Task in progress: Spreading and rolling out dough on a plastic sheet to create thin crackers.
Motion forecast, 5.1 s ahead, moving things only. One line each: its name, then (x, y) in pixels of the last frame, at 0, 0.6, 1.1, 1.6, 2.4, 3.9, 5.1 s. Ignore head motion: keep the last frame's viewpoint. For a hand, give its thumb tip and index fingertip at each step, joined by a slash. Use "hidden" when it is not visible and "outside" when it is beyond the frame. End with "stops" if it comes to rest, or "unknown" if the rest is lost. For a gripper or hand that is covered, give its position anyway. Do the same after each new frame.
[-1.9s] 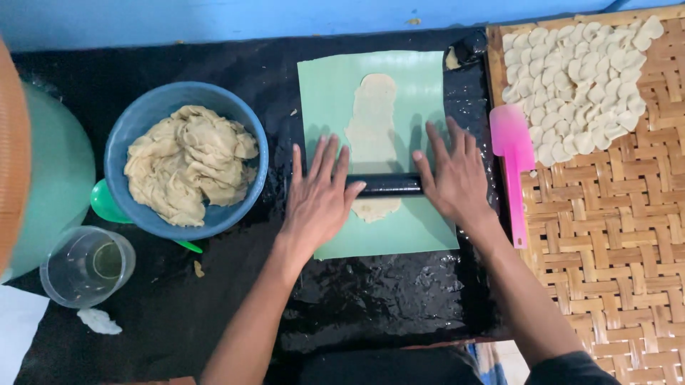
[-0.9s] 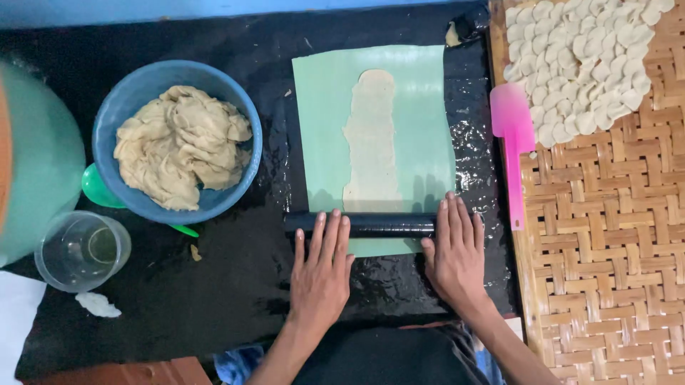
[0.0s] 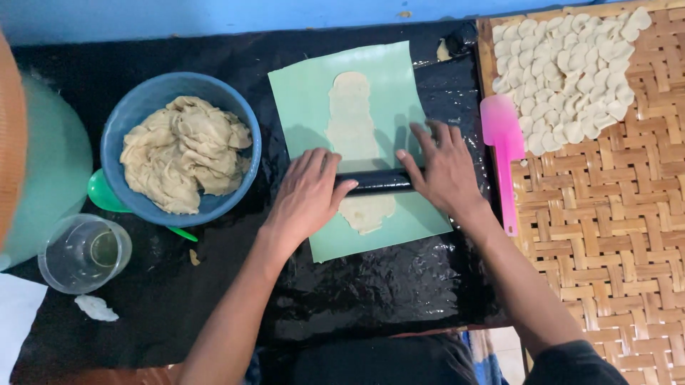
black rolling pin: (377, 181) (379, 227) (392, 246) (287, 169) (275, 180) stops
green plastic sheet: (359, 150) (359, 150) (359, 150) (365, 169) (367, 159) stops
pink spatula: (503, 157) (503, 157) (503, 157) (503, 157) (487, 178) (211, 190) (204, 168)
flattened dough strip: (356, 151) (356, 151) (356, 151) (359, 176) (361, 162) stops
left hand: (350, 184)/(336, 157) (351, 250)/(334, 212) (349, 282)/(340, 253) (286, 238)/(258, 223) (358, 261)/(337, 232) (218, 171)/(197, 160) (208, 191)/(196, 161)
right hand: (400, 154)/(415, 123) (415, 237)/(432, 202) (427, 289)/(438, 265) (429, 254)/(447, 234) (481, 239)/(489, 229) (255, 153)/(254, 130) (323, 152)/(321, 141)

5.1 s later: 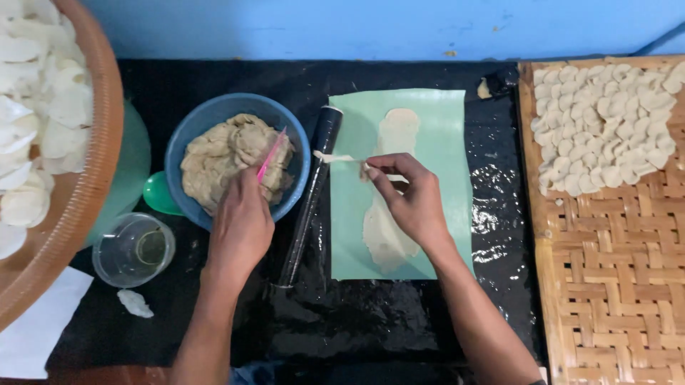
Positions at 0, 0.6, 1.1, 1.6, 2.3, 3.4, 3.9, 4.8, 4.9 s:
black rolling pin: (309, 195) (309, 195) (309, 195) (318, 183) (400, 227) (404, 236) (412, 200) (401, 258) (400, 265)
pink spatula: (260, 176) (268, 189) (273, 187) stops
small dough piece: (345, 160) (398, 186) (410, 186) (447, 228) (434, 209) stops
left hand: (263, 196)/(255, 170) (282, 200)/(253, 172) (324, 247)/(303, 225) (323, 232)/(296, 203) (360, 262)/(356, 228) (394, 242)/(384, 200) (400, 211)/(397, 177) (387, 289)/(385, 247) (379, 293)/(382, 261)
right hand: (369, 170)/(368, 160) (404, 200)/(407, 183) (407, 206)/(406, 192) (441, 245)/(435, 232) (459, 252)/(470, 231) (446, 231)/(468, 198) (474, 162)/(484, 149) (437, 266)/(462, 236) (437, 283)/(459, 254)

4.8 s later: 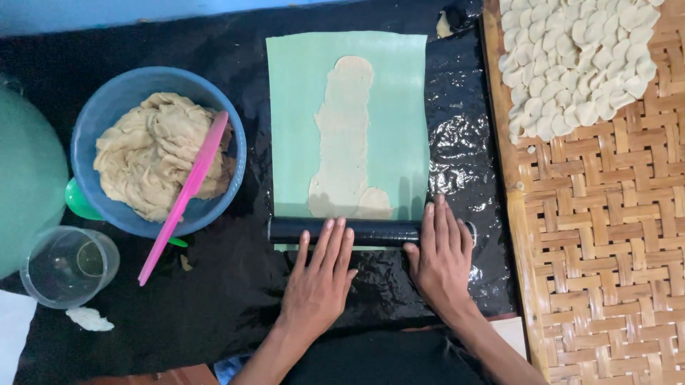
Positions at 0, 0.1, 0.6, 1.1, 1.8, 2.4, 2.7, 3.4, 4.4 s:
black rolling pin: (371, 233) (372, 240) (373, 227) (375, 212) (370, 210) (371, 206) (370, 216) (381, 157) (370, 203)
left hand: (356, 273)/(348, 231) (348, 280)/(347, 246) (348, 246)/(345, 215) (366, 201)/(343, 158) (364, 205)/(344, 165) (368, 196)/(349, 154) (345, 229)/(350, 199) (390, 111)/(366, 60) (359, 217)/(357, 177)
right hand: (409, 241)/(433, 205) (411, 256)/(431, 224) (407, 241)/(418, 206) (413, 194)/(421, 159) (411, 185)/(428, 149) (419, 157)/(441, 123) (407, 225)/(424, 193) (426, 105)/(443, 71) (403, 218)/(416, 184)

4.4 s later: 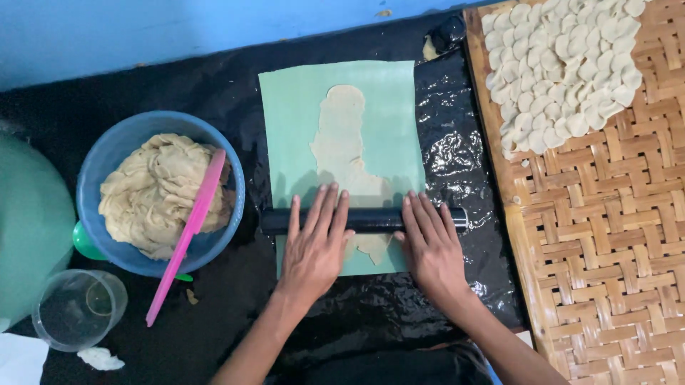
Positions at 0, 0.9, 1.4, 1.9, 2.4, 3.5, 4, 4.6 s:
black rolling pin: (364, 220) (365, 202) (371, 161) (384, 134) (372, 191) (371, 249) (260, 224) (252, 237)
pink spatula: (192, 229) (192, 229) (192, 229) (192, 229) (192, 229) (192, 229) (192, 229) (137, 281)
left hand: (354, 234)/(349, 195) (342, 220)/(339, 188) (374, 137)/(362, 93) (366, 153)/(368, 116) (358, 208)/(336, 167) (338, 286)/(331, 253) (248, 280)/(207, 269) (134, 302)/(116, 271)
right hand: (398, 232)/(407, 198) (394, 219)/(412, 182) (404, 147)/(422, 113) (440, 100)/(438, 95) (388, 154)/(407, 119) (434, 289)/(437, 259) (366, 259)/(357, 237) (236, 215)/(242, 168)

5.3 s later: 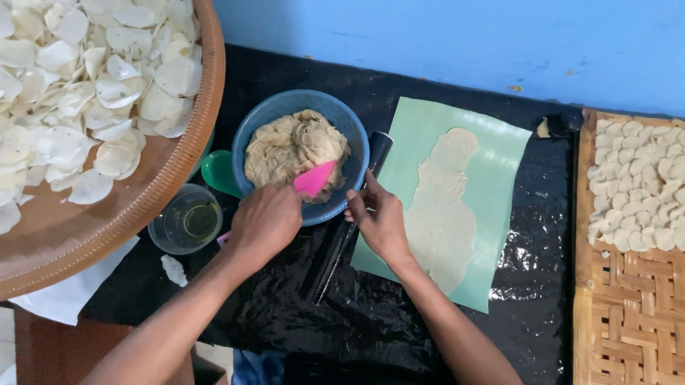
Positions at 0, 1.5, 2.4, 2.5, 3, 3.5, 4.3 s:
black rolling pin: (349, 216) (349, 216) (349, 216) (349, 216) (349, 216) (358, 224) (429, 255)
green plastic sheet: (440, 201) (440, 201) (433, 208) (432, 208) (437, 208) (439, 214) (419, 203)
pink spatula: (280, 200) (385, 266) (445, 280) (445, 284) (423, 263) (335, 197) (335, 197)
small dough piece: hidden (454, 244) (506, 270) (506, 269) (505, 263) stops
left hand: (295, 200)/(292, 208) (395, 273)/(385, 296) (422, 289)/(438, 253) (414, 300)/(445, 256) (405, 276)/(405, 227) (366, 237)/(350, 227) (400, 268)/(425, 236)
right hand: (349, 192)/(364, 166) (509, 262)/(512, 249) (473, 309)/(493, 288) (474, 311)/(498, 288) (475, 311)/(493, 285) (473, 314)/(492, 291) (536, 273)/(541, 262)

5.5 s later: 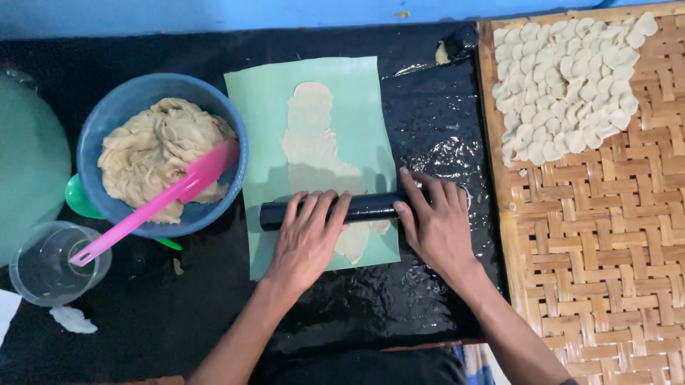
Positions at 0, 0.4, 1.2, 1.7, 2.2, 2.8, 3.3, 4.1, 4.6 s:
black rolling pin: (364, 207) (362, 201) (357, 208) (358, 218) (364, 247) (361, 222) (356, 201) (354, 212) (347, 183)
left hand: (343, 228)/(345, 195) (356, 204)/(338, 163) (355, 228)/(352, 191) (356, 246)/(344, 201) (350, 268)/(344, 234) (344, 237)/(343, 204) (356, 169)/(333, 126) (355, 217)/(343, 182) (364, 141)/(332, 103)
right hand: (398, 204)/(405, 168) (394, 175)/(398, 144) (408, 170)/(410, 154) (402, 210)/(418, 171) (410, 281)/(413, 248) (400, 225)/(408, 192) (389, 162)/(393, 128) (394, 214)/(412, 181) (389, 136)/(396, 105)

